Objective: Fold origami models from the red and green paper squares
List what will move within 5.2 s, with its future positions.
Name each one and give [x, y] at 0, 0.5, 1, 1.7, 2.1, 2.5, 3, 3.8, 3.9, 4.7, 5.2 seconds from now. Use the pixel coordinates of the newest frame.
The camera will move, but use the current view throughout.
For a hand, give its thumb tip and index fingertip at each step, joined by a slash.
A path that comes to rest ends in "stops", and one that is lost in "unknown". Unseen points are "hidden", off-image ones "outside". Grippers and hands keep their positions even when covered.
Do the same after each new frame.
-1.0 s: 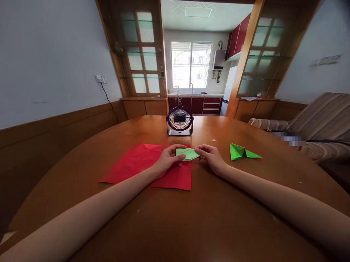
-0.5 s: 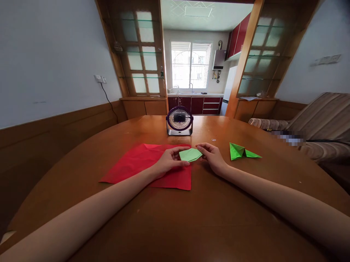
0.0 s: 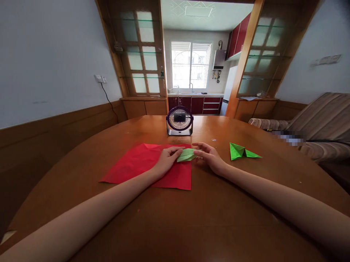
light green origami paper: [186, 155] [188, 154] [189, 153] [188, 157] [188, 155] [191, 153] [188, 158] [190, 157] [191, 159] [184, 146] [188, 162]
left hand: [185, 151]/[187, 150] [183, 155]/[186, 152] [187, 155]/[185, 154] [189, 163]/[186, 152] [188, 157]/[189, 146] [186, 157]/[192, 148] [183, 152]/[181, 162] [188, 159]/[191, 147] [189, 161]/[192, 151] [188, 148]/[185, 143] [188, 152]/[188, 144]
right hand: [196, 151]/[193, 146] [193, 158]/[193, 148] [192, 160]/[189, 153] [194, 153]/[194, 156] [195, 151]/[195, 153] [196, 148]/[196, 152] [201, 144]/[203, 148] [201, 147]/[200, 147] [201, 146]/[201, 148] [196, 148]/[196, 144] [191, 157]/[193, 161]

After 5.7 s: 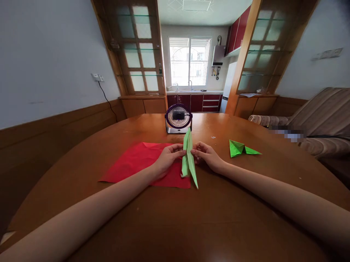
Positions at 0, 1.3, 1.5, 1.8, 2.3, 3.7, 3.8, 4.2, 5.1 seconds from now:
light green origami paper: [188, 157] [188, 158] [189, 158] [186, 159] [189, 158] [190, 159] [191, 160] [195, 165] [191, 157]
left hand: [189, 152]/[190, 150] [187, 152]/[186, 149] [189, 154]/[181, 152] [185, 152]/[179, 151] [183, 149]/[179, 149] [185, 154]/[186, 148] [187, 154]/[187, 149] [190, 156]/[188, 154] [188, 154]/[182, 143]
right hand: [192, 150]/[195, 151] [191, 153]/[192, 152] [192, 151]/[193, 151] [190, 155]/[191, 153] [193, 152]/[194, 151] [193, 156]/[194, 153] [194, 156]/[195, 152] [196, 157]/[191, 148] [193, 153]/[195, 145]

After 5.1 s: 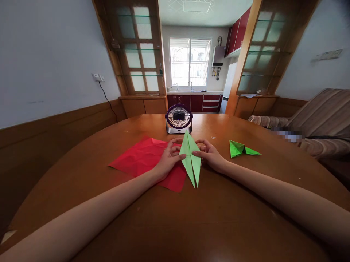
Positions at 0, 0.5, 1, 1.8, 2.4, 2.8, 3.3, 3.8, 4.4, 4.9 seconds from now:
light green origami paper: [191, 157] [191, 156] [190, 161] [187, 160] [194, 158] [195, 158] [185, 153] [184, 153] [178, 151] [181, 151]
left hand: [188, 154]/[182, 143] [187, 157]/[183, 152] [190, 159]/[188, 148] [187, 150]/[185, 153] [196, 172]/[195, 141] [191, 151]/[193, 147] [191, 156]/[184, 148] [182, 151]/[181, 140] [174, 146]/[176, 145] [173, 153]/[175, 146]
right hand: [193, 153]/[196, 145] [194, 154]/[194, 150] [194, 159]/[190, 145] [194, 152]/[192, 153] [197, 146]/[203, 154] [198, 144]/[204, 158] [191, 154]/[196, 155] [193, 155]/[195, 156] [193, 156]/[196, 158] [195, 148]/[200, 141]

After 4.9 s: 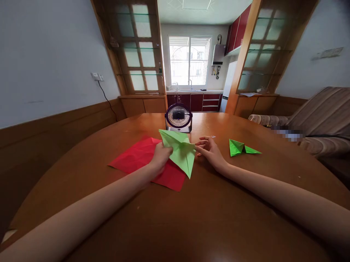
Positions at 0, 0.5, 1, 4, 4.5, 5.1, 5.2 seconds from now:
light green origami paper: [180, 150] [183, 158] [188, 149] [147, 160] [144, 159] [140, 159] [140, 159]
bright green origami paper: [241, 148] [241, 148] [241, 148] [241, 148] [212, 145] [177, 147] [175, 152]
left hand: [173, 152]/[175, 146] [173, 151]/[181, 136] [179, 148]/[181, 145] [161, 146]/[161, 143] [173, 149]/[171, 150] [173, 138]/[170, 140] [174, 141]/[171, 141]
right hand: [195, 147]/[200, 140] [190, 159]/[196, 135] [199, 145]/[201, 145] [229, 142]/[223, 135] [217, 142]/[213, 138] [184, 140]/[177, 145] [181, 146]/[178, 148]

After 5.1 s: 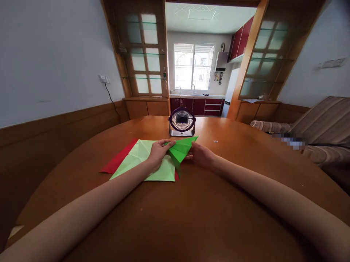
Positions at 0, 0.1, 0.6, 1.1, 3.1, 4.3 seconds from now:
bright green origami paper: [182, 150] [180, 155] [190, 157] [184, 155] [178, 153] [170, 155]
left hand: [177, 141]/[175, 142] [178, 144]/[175, 144] [185, 151]/[184, 148] [183, 144]/[183, 147] [166, 139]/[169, 139] [157, 138]/[154, 132]
right hand: [189, 144]/[181, 148] [185, 150]/[182, 151] [189, 145]/[190, 153] [186, 153]/[184, 153] [188, 147]/[191, 154] [184, 151]/[187, 154]

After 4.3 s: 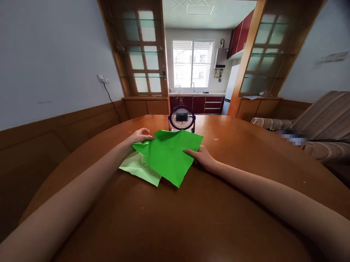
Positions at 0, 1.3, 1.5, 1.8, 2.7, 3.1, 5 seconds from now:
light green origami paper: [139, 167] [139, 167] [139, 167] [139, 167] [139, 167] [133, 190] [127, 168]
bright green origami paper: [170, 154] [143, 159] [143, 159] [144, 162] [149, 161] [141, 162] [128, 151]
left hand: [157, 137]/[154, 132] [126, 157]/[140, 145] [129, 151]/[137, 144] [154, 148]/[156, 141] [146, 144]/[140, 139] [135, 149]/[130, 145] [148, 148]/[147, 146]
right hand: [184, 150]/[187, 152] [150, 161]/[157, 160] [150, 169]/[158, 155] [150, 171]/[159, 150] [155, 176]/[162, 153] [157, 172]/[164, 149] unknown

